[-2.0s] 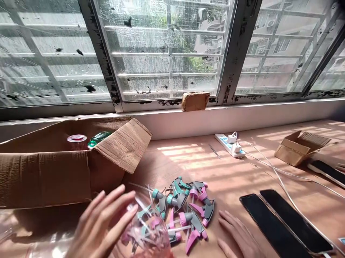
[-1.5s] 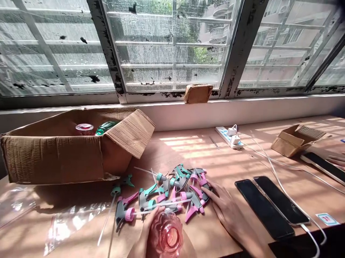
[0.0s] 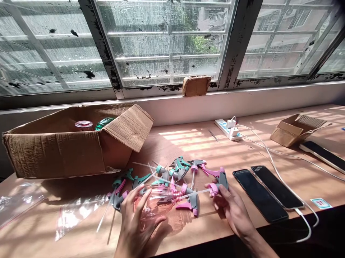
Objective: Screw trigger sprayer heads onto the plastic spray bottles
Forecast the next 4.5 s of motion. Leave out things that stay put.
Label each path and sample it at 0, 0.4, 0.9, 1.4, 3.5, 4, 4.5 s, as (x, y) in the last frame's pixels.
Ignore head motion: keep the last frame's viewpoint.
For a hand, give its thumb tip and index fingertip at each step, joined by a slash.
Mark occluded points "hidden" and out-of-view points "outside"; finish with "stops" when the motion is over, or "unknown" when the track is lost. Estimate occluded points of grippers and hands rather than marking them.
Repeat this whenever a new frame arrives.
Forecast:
pink plastic bottle: (155, 203) (160, 209) (161, 220) (167, 216) (166, 225) (165, 218) (164, 209)
pink and grey trigger sprayer: (219, 181) (203, 211) (198, 202) (204, 199) (210, 239) (213, 211) (221, 226)
left hand: (158, 211)/(150, 191) (164, 227)/(147, 198) (168, 241)/(152, 203) (138, 218)/(146, 191) (140, 233)/(152, 198) unknown
right hand: (217, 186)/(211, 184) (198, 217)/(191, 207) (194, 211)/(194, 190) (203, 206)/(201, 192) (201, 244)/(191, 229) (206, 217)/(199, 221) (195, 207)/(193, 208)

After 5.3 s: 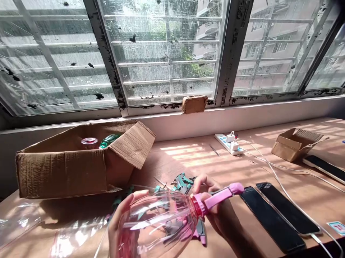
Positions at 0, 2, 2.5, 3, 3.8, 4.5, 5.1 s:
pink plastic bottle: (156, 226) (215, 171) stops
pink and grey trigger sprayer: (216, 199) (215, 150) stops
green plastic bottle: (109, 141) hidden hidden (163, 255) (147, 222) (166, 228) (162, 233)
teal and grey trigger sprayer: (180, 190) (180, 190) (184, 182) (208, 188) (231, 203) (209, 218) (207, 235)
right hand: (196, 197)/(196, 197) (190, 192)/(182, 183) (184, 181)/(181, 180) (209, 186)/(208, 183) (233, 200)/(228, 205) (200, 235)/(197, 217) (192, 249)/(189, 232)

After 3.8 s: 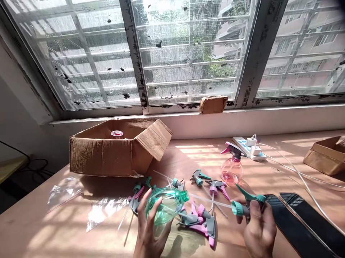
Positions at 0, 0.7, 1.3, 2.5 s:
green plastic bottle: (164, 206) (183, 214) (182, 214) (181, 219)
teal and grey trigger sprayer: (249, 203) (223, 213) (221, 227) (221, 248)
left hand: (164, 216)/(163, 200) (177, 229)/(166, 197) (161, 222)/(163, 197) (154, 216)/(157, 189)
right hand: (252, 199)/(245, 205) (214, 226)/(211, 210) (205, 235)/(203, 221) (206, 240)/(201, 222)

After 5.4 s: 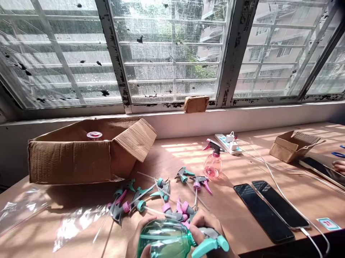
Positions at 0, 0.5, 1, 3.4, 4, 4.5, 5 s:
green plastic bottle: hidden hidden (228, 182) (233, 167) stops
teal and grey trigger sprayer: (209, 241) (194, 230) (232, 166) (236, 148) stops
pink plastic bottle: hidden hidden hidden hidden hidden (92, 187) (134, 215)
pink and grey trigger sprayer: hidden hidden (191, 219) (191, 219) (192, 220) (192, 221) (202, 209)
right hand: (188, 231)/(191, 237) outside/(185, 214) (227, 181)/(237, 165) (191, 220)/(183, 205) (192, 217)/(185, 204) (191, 218)/(184, 207) (204, 208)/(199, 195)

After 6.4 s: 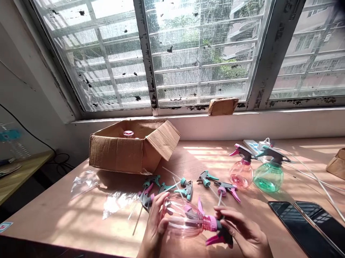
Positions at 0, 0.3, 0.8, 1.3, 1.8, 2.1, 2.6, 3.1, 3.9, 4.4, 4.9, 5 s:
pink plastic bottle: (182, 219) (184, 218) (183, 215) (188, 215) (185, 219) (190, 224) (188, 223) (188, 227) (188, 219) (191, 226) (190, 217) (190, 219)
pink and grey trigger sprayer: (220, 230) (221, 230) (219, 228) (223, 229) (218, 227) (225, 229) (224, 224) (230, 238) (224, 230) (227, 236) (229, 229) (226, 233)
left hand: (163, 215)/(168, 195) (169, 222)/(169, 197) (166, 212)/(168, 193) (175, 228)/(171, 197) (162, 217)/(171, 192) (170, 229)/(166, 193) (173, 217)/(176, 198) (171, 228)/(176, 197) (168, 226)/(171, 194) (164, 233)/(174, 199) (168, 220)/(172, 196) (167, 231)/(173, 203)
right hand: (224, 223)/(219, 216) (220, 214)/(215, 204) (213, 229)/(214, 211) (219, 214)/(214, 204) (212, 227)/(209, 221) (218, 216)/(215, 220) (218, 223)/(213, 217) (217, 240)/(215, 227) (217, 232)/(213, 223) (220, 231)/(213, 229) (222, 226)/(215, 222) (218, 229)/(214, 227)

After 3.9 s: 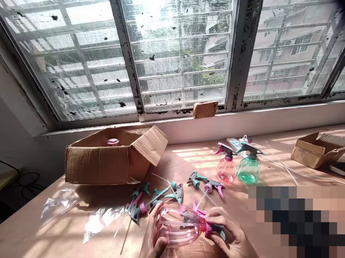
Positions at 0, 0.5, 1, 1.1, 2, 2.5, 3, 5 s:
pink plastic bottle: (180, 225) (183, 232) (183, 223) (182, 225) (182, 235) (182, 241) (183, 236) (182, 229)
pink and grey trigger sprayer: (215, 229) (218, 235) (219, 227) (217, 233) (221, 238) (224, 245) (223, 243) (223, 221)
left hand: (159, 237)/(162, 202) (154, 245)/(165, 206) (159, 231)/(163, 203) (158, 243)/(164, 211) (160, 249)/(163, 210) (158, 234)/(166, 207) (156, 238)/(165, 207) (168, 254)/(165, 205)
right hand: (209, 233)/(204, 224) (211, 231)/(205, 231) (213, 226)/(207, 223) (209, 229)/(206, 229) (213, 248)/(209, 231) (215, 257)/(207, 243) outside/(210, 246) (232, 222)/(222, 218)

